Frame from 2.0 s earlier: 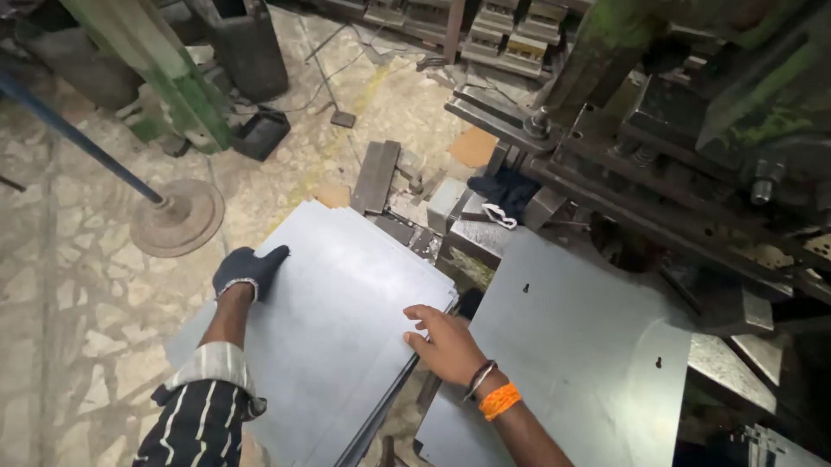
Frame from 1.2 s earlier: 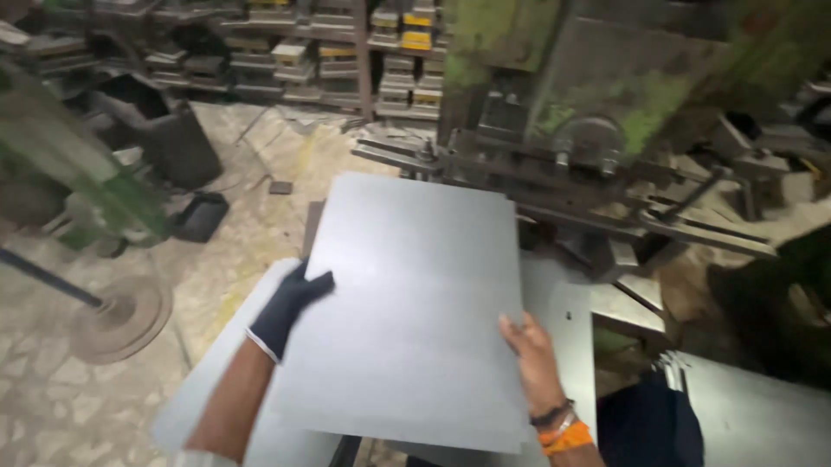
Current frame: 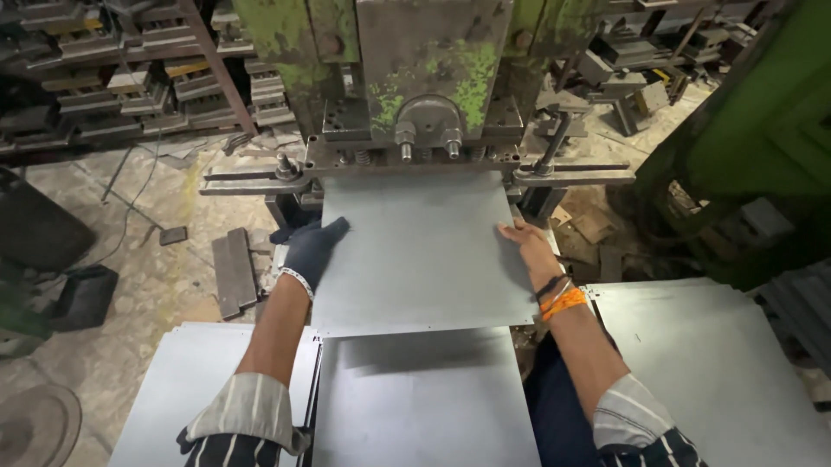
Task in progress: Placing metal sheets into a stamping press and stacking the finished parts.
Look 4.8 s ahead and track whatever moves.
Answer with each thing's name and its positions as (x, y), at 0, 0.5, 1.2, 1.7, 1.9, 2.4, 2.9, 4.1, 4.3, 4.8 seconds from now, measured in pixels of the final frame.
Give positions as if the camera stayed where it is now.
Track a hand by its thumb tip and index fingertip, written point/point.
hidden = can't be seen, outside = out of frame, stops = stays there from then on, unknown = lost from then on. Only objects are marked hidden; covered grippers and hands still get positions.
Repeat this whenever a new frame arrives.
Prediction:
grey metal sheet: (419, 246) (424, 245) (413, 247) (413, 262) (419, 321) (409, 371) (420, 369) (412, 374) stops
grey metal sheet: (195, 396) (195, 396) (195, 396) (195, 396) (195, 396) (195, 396) (195, 396) (191, 453) (185, 459) (177, 407)
left hand: (354, 224)/(338, 223) (352, 220)/(340, 223) (353, 220)/(338, 222) (349, 233)/(327, 228) (339, 305)/(320, 287) (308, 344)/(294, 321) (356, 341)/(327, 314) (148, 419)/(97, 432) (130, 414)/(97, 447) (83, 391)/(87, 379)
right hand: (503, 228)/(510, 226) (497, 222)/(507, 226) (482, 218)/(488, 226) (489, 237)/(493, 232) (503, 306)/(503, 283) (490, 346)/(501, 319) (482, 343)/(509, 323) (251, 399)/(254, 370) (260, 396)/(272, 360) (263, 367)/(262, 337)

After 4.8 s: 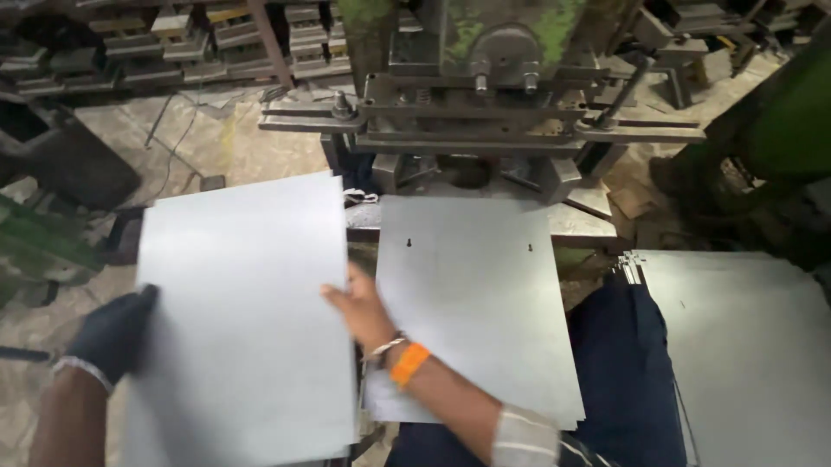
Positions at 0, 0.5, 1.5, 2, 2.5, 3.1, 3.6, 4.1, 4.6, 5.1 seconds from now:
grey metal sheet: (244, 324) (458, 285) (467, 196) (469, 196) (466, 202) (469, 244) (465, 300) (464, 300) (469, 345) (469, 345)
grey metal sheet: hidden (268, 333) (268, 333) (268, 333) (268, 333) (268, 333) (268, 333) (268, 333) (268, 333) (238, 353)
left hand: (149, 308)/(151, 299) (376, 254)/(360, 243) (398, 174)/(386, 171) (407, 170)/(391, 171) (413, 168)/(395, 168) (407, 245)/(380, 223) (360, 289)/(355, 268) (407, 271)/(370, 252) (267, 278)/(244, 261) (191, 316)/(167, 354)
right hand: (326, 293)/(324, 266) (552, 276)/(552, 246) (550, 171)/(557, 171) (550, 167)/(554, 170) (548, 172)/(552, 174) (563, 246)/(573, 222) (568, 286)/(577, 263) (501, 276)/(526, 236) (327, 316)/(333, 295) (341, 309)/(334, 300)

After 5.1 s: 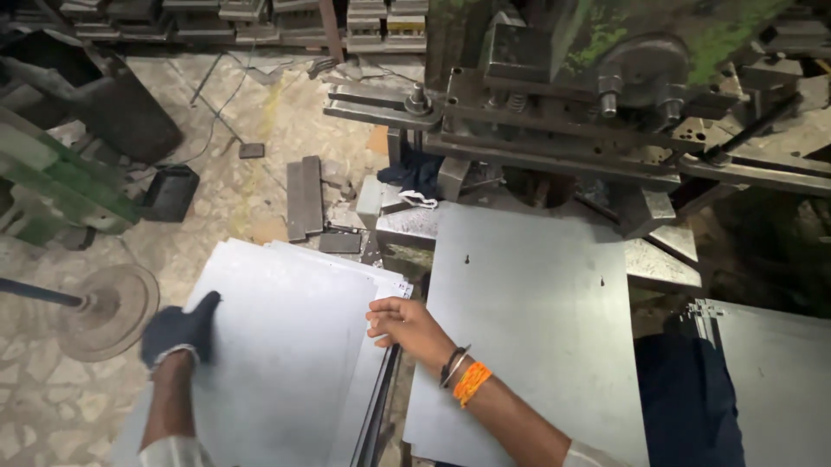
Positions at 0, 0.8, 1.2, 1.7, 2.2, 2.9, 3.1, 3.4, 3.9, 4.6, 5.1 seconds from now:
grey metal sheet: (266, 363) (557, 297) (565, 241) (566, 223) (563, 223) (551, 217) (550, 221) (559, 247) (550, 381) (542, 356) (548, 378)
left hand: (215, 297)/(186, 332) (423, 259)/(426, 251) (464, 207)/(448, 191) (464, 170)/(447, 164) (482, 175)/(448, 174) (468, 170)/(447, 168) (471, 171)/(451, 168) (475, 187)/(449, 175) (440, 342)/(426, 315) (482, 321)/(435, 283) (328, 290)/(319, 276)
right hand: (377, 324)/(369, 309) (657, 312)/(643, 283) (650, 237)/(641, 230) (646, 212)/(643, 202) (636, 212)/(634, 203) (619, 208)/(616, 201) (621, 209)/(622, 199) (639, 229)/(644, 208) (633, 383)/(627, 345) (588, 351)/(620, 335) (369, 330)/(383, 298)

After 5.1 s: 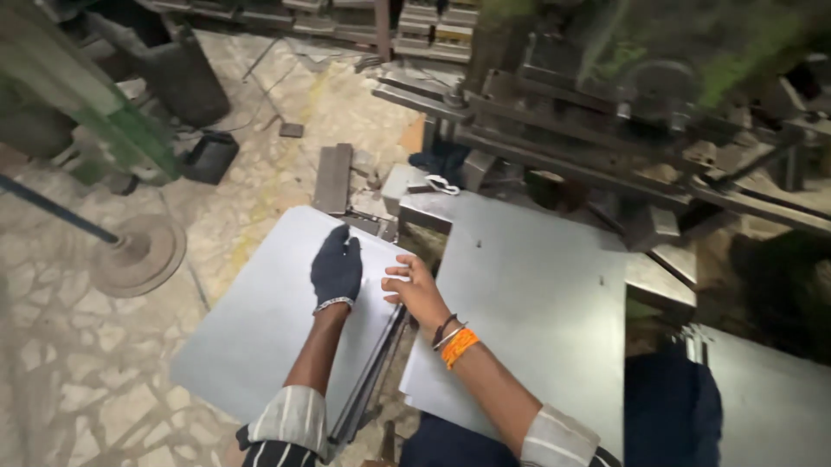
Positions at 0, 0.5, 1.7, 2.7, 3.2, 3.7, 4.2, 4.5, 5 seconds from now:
grey metal sheet: (286, 324) (284, 319) (543, 323) (567, 220) (567, 217) (557, 220) (537, 321) (524, 334) (523, 324)
left hand: (353, 242)/(347, 229) (261, 253)/(233, 268) (451, 282)/(446, 269) (507, 173)/(477, 171) (514, 169)/(490, 170) (512, 169)/(490, 161) (469, 280)/(449, 254) (459, 292)/(441, 269) (489, 289)/(449, 250)
right hand: (384, 281)/(401, 258) (379, 290)/(388, 271) (630, 348)/(632, 324) (655, 221)/(658, 212) (653, 220)/(654, 213) (649, 215)/(652, 206) (629, 340)/(635, 314) (611, 353)/(622, 330) (589, 323)/(621, 315)

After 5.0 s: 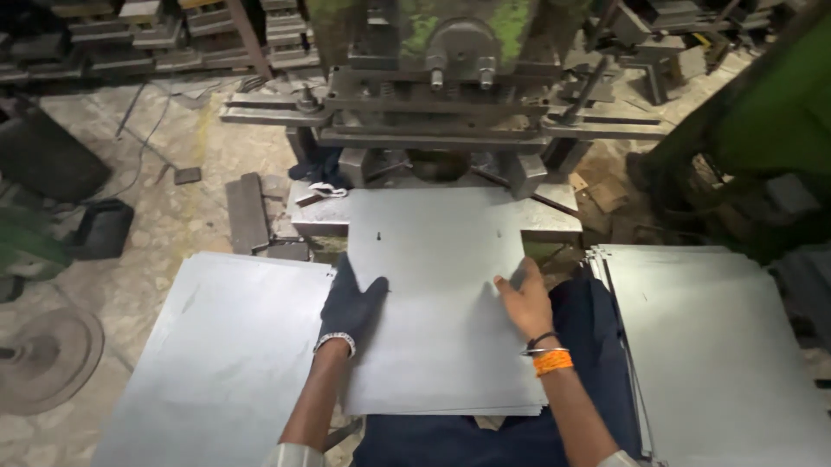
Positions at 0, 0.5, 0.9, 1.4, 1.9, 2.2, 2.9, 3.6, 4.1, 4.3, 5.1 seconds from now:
grey metal sheet: (223, 363) (223, 363) (217, 367) (174, 346) (352, 248) (433, 222) (444, 183) (444, 179) (437, 189) (435, 190) (438, 285)
left hand: (389, 275)/(347, 251) (286, 275)/(272, 261) (192, 311)/(128, 331) (110, 284)/(95, 315) (238, 273)/(243, 256) (363, 231)/(345, 210) (370, 161)/(361, 159) (374, 160)/(361, 159) (368, 158)/(356, 159) (371, 156)/(355, 158) (344, 288)/(335, 264)
right hand: (498, 274)/(526, 258) (309, 310)/(311, 281) (287, 326)/(299, 307) (275, 326)/(313, 301) (454, 242)/(472, 226) (529, 219)/(531, 209) (512, 156)/(524, 151) (518, 158)/(522, 156) (515, 162)/(521, 162) (507, 163)/(518, 160) (515, 275)/(518, 252)

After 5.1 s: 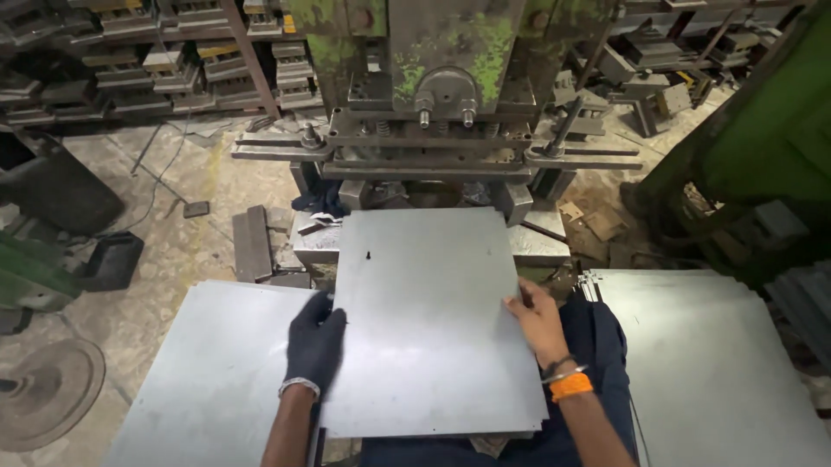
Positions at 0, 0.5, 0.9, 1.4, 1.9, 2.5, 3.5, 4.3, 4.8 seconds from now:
grey metal sheet: (218, 379) (218, 379) (218, 379) (212, 409) (208, 368) (404, 276) (429, 219) stops
left hand: (339, 318)/(330, 295) (374, 304)/(344, 289) (285, 291)/(272, 280) (162, 363)/(137, 386) (113, 311)/(106, 347) (344, 270)/(331, 266) (359, 203)/(348, 194) (373, 192)/(353, 187) (374, 190)/(356, 184)
right hand: (509, 303)/(511, 280) (494, 302)/(519, 292) (324, 316)/(320, 294) (300, 337)/(298, 321) (269, 338)/(299, 319) (479, 254)/(484, 235) (503, 195)/(510, 193) stops

